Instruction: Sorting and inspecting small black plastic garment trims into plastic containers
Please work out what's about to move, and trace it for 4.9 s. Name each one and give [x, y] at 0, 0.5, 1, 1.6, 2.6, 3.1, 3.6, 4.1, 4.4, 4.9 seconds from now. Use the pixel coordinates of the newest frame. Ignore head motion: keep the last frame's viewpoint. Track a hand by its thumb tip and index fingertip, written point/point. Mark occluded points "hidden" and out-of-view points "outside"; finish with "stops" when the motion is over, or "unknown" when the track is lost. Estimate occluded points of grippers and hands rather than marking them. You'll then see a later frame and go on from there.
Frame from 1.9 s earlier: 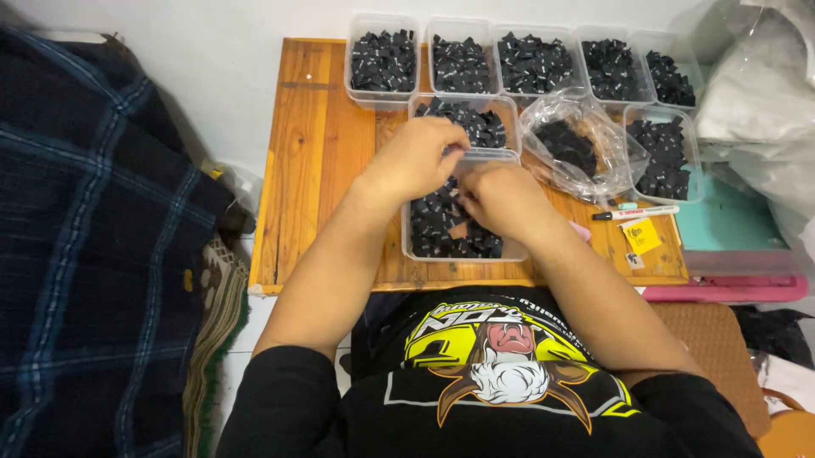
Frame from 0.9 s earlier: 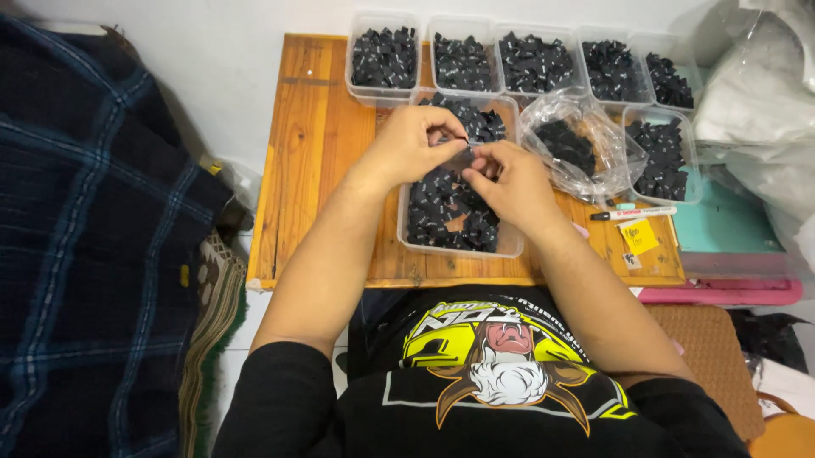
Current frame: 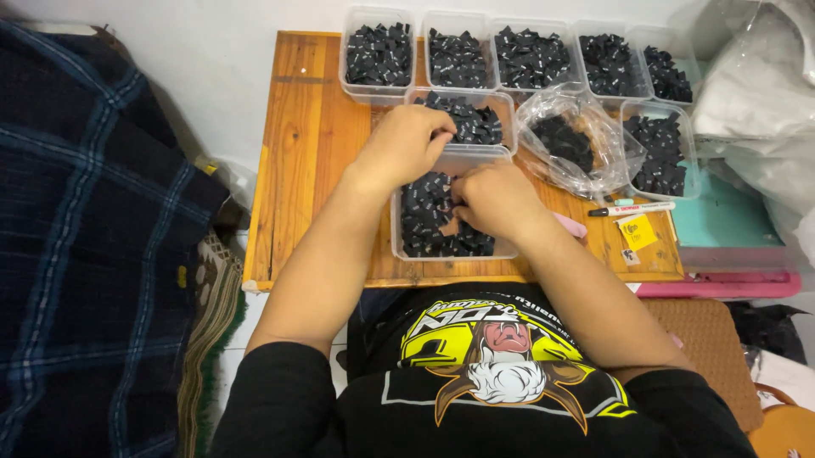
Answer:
left hand: [446, 136]/[453, 133] [446, 146]/[454, 153] [443, 144]/[461, 148] [453, 172]/[455, 164] [449, 104]/[450, 95] [439, 149]/[452, 148] [444, 151]/[452, 155] [448, 171]/[453, 165] [445, 173]/[453, 157] [445, 166]/[454, 159]
right hand: [459, 213]/[461, 202] [462, 190]/[470, 184] [454, 203]/[457, 196] [452, 183]/[462, 177] [456, 226]/[455, 189] [458, 207]/[459, 191] [452, 194]/[457, 189] [457, 177]/[457, 172] [460, 175]/[462, 171] [456, 188]/[461, 179]

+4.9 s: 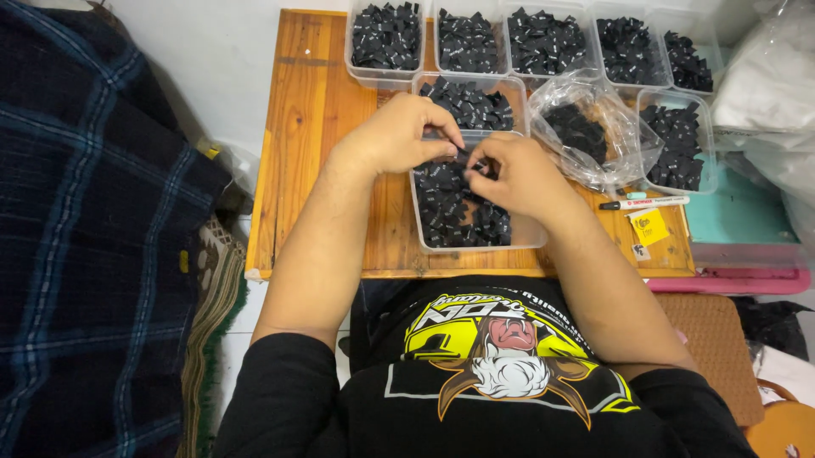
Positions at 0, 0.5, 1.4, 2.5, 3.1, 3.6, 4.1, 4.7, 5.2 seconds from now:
small black garment label: [462, 155] [468, 150] [476, 137] [460, 107] hidden hidden hidden hidden hidden
left hand: [455, 153]/[464, 146] [460, 152]/[468, 143] [470, 137]/[478, 130] [460, 117]/[462, 112] [450, 81]/[450, 64] [456, 164]/[461, 159] [458, 156]/[459, 150] [455, 143]/[454, 141] [458, 92]/[452, 102]
right hand: [466, 177]/[471, 167] [471, 159]/[473, 153] [482, 140]/[489, 131] [471, 152]/[486, 118] [451, 207]/[454, 178] [465, 179]/[466, 169] [469, 164]/[472, 163] [466, 168]/[473, 169] [457, 192]/[468, 194]

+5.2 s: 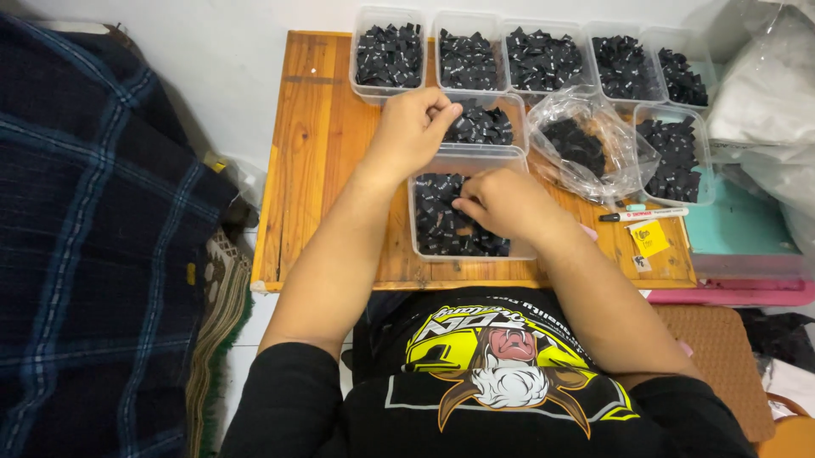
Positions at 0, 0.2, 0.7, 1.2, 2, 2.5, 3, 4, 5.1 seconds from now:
left hand: [458, 109]/[452, 118] [454, 99]/[442, 122] [473, 133]/[477, 139] [473, 139]/[475, 136] [460, 112]/[461, 118] [466, 118]/[467, 123] [469, 171]/[471, 154] [464, 166]/[474, 150] [459, 121]/[462, 111]
right hand: [459, 204]/[469, 206] [456, 207]/[475, 213] [474, 167]/[478, 168] [466, 169]/[474, 169] [466, 187]/[455, 174] [468, 195]/[465, 190] [475, 173]/[475, 161] [479, 162]/[482, 159] [454, 218]/[450, 189]

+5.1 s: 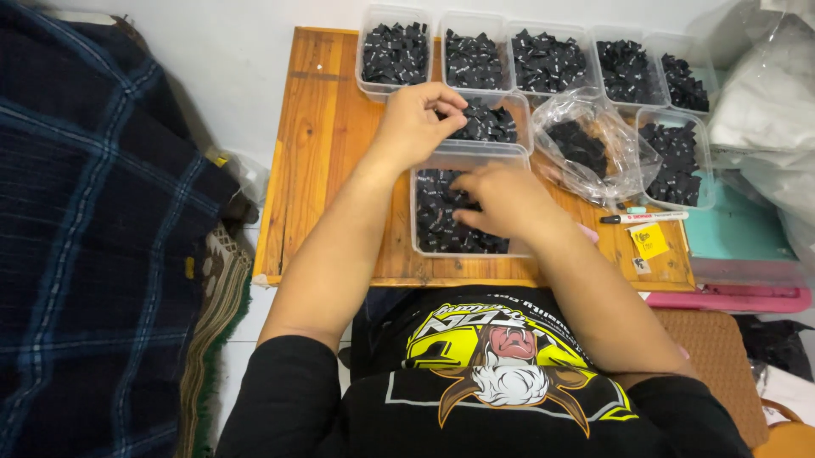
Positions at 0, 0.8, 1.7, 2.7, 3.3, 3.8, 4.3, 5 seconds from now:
left hand: [465, 120]/[467, 110] [480, 115]/[475, 98] [452, 101]/[458, 98] [460, 151]/[463, 146] [463, 169]/[465, 166] [467, 163]/[466, 160] [467, 156]/[470, 152] [464, 140]/[458, 139]
right hand: [457, 217]/[454, 188] [487, 137]/[490, 131] [590, 140]/[601, 157] [467, 186]/[466, 182] [475, 166]/[478, 148] [478, 168]/[479, 142] [482, 167]/[482, 160] [471, 174]/[472, 169]

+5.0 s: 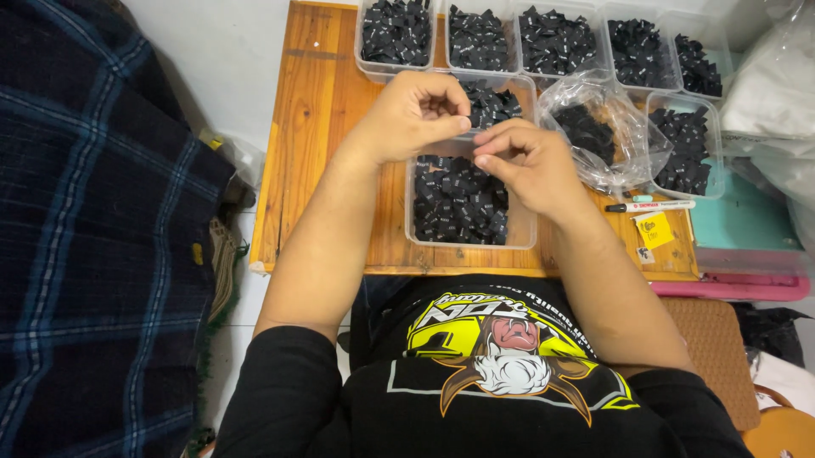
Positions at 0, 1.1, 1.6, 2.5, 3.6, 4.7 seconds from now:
left hand: [471, 124]/[465, 123] [469, 129]/[461, 127] [463, 91]/[448, 97] [456, 126]/[465, 126] [470, 88]/[469, 91] [426, 105]/[435, 102]
right hand: [476, 160]/[478, 155] [601, 127]/[595, 125] [533, 136]/[530, 109] [477, 163]/[477, 158] [473, 177]/[481, 176] [451, 126]/[449, 113]

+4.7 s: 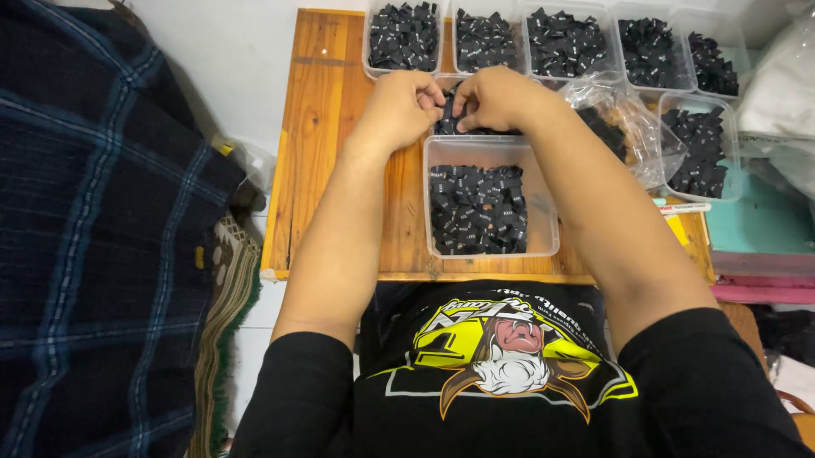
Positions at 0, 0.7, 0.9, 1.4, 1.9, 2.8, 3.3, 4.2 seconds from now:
left hand: [435, 113]/[444, 110] [459, 107]/[462, 101] [460, 110]/[463, 100] [450, 79]/[453, 80] [474, 122]/[482, 115] [490, 144]/[491, 137] [484, 141]/[493, 135] [474, 116]/[485, 110]
right hand: [460, 132]/[458, 119] [480, 137]/[479, 122] [479, 136]/[478, 121] [508, 109]/[500, 112] [475, 202]/[477, 197] [497, 157]/[508, 133] [502, 147]/[513, 127] [500, 147]/[507, 126]

